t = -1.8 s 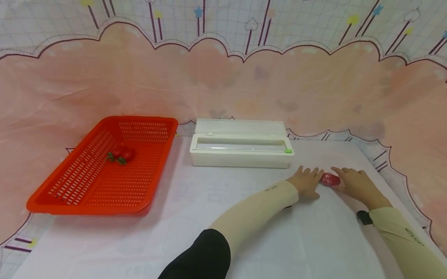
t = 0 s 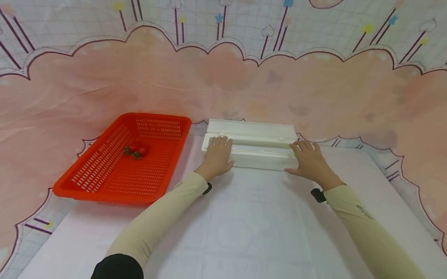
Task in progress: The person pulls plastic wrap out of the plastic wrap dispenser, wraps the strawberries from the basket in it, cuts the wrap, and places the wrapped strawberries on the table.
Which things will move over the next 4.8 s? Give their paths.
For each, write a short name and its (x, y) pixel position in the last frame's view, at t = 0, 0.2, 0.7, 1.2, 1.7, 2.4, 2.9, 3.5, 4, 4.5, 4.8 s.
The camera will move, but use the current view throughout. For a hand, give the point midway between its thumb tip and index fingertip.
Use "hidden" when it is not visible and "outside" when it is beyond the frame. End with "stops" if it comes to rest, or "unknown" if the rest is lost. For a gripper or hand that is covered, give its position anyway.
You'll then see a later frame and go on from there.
clear plastic wrap sheet: (256, 150) (256, 150) (256, 150) (256, 150) (256, 150) (256, 150) (271, 149) (268, 150) (268, 150) (263, 149) (258, 149)
left hand: (228, 150) (220, 153) (219, 153) (219, 151) (224, 147) (249, 143) (261, 144) (258, 143) (257, 147) (247, 146) (231, 142)
right hand: (284, 158) (278, 158) (277, 158) (275, 156) (275, 152) (270, 149) (272, 146) (276, 147) (281, 150) stops

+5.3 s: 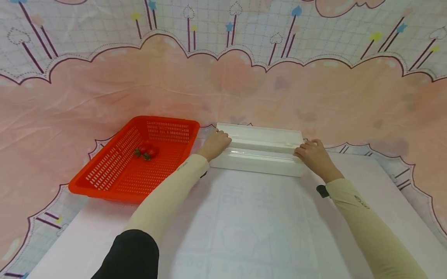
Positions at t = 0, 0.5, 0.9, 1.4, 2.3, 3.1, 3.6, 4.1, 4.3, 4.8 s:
clear plastic wrap sheet: (261, 150) (261, 150) (261, 149) (261, 148) (261, 145) (262, 143) (263, 142) (263, 139) stops
left hand: (221, 145) (216, 144) (213, 142) (214, 140) (212, 134) (210, 124) (208, 118) (208, 115) (208, 113) (206, 108)
right hand: (291, 154) (293, 156) (297, 157) (300, 151) (304, 143) (307, 134) (310, 129) (313, 124) (314, 122) (318, 116)

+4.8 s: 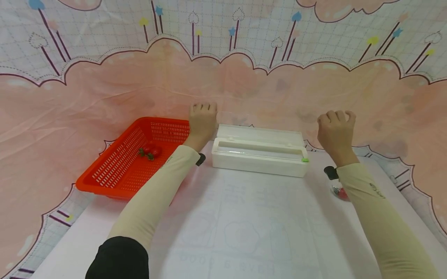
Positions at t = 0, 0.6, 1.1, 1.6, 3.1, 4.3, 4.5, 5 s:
clear plastic wrap sheet: (264, 136) (265, 136) (266, 156) (260, 180) (256, 185) stops
left hand: (210, 109) (210, 108) (205, 153) (206, 195) (198, 208) (194, 159) (181, 149) (154, 142)
right hand: (318, 117) (321, 117) (323, 158) (301, 205) (297, 216) stops

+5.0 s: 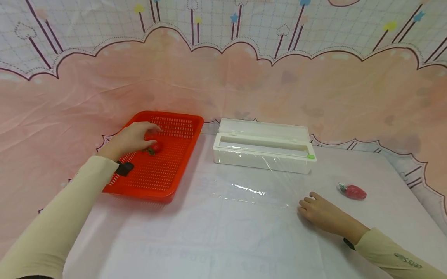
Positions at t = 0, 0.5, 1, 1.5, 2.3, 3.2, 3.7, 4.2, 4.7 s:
red strawberry with green leaves: (156, 147) (156, 147) (156, 147) (156, 147) (161, 149) (168, 150) (169, 150) (169, 150) (168, 146)
left hand: (154, 138) (147, 135) (149, 139) (151, 143) (158, 147) (162, 151) (165, 152) (165, 151) (163, 146)

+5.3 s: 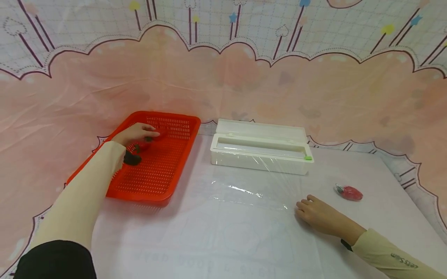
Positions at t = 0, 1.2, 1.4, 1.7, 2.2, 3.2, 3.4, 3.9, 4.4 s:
red strawberry with green leaves: (159, 133) (183, 134) (194, 138) (206, 143) (226, 153) (257, 182) (259, 183) (260, 186) (259, 187)
left hand: (154, 133) (180, 134) (188, 139) (200, 143) (220, 153) (250, 181) (252, 182) (253, 185) (253, 186)

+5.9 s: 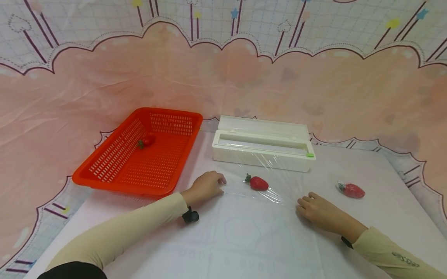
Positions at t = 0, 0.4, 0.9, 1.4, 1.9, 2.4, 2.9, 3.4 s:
clear plastic wrap sheet: (260, 181) (259, 180) (259, 180) (259, 178) (259, 174) stops
left hand: (220, 189) (213, 192) (208, 191) (209, 187) (208, 172) (209, 168) (206, 169) (212, 167)
right hand: (297, 212) (297, 211) (298, 211) (297, 209) (299, 194) (299, 184) (296, 186) (300, 186)

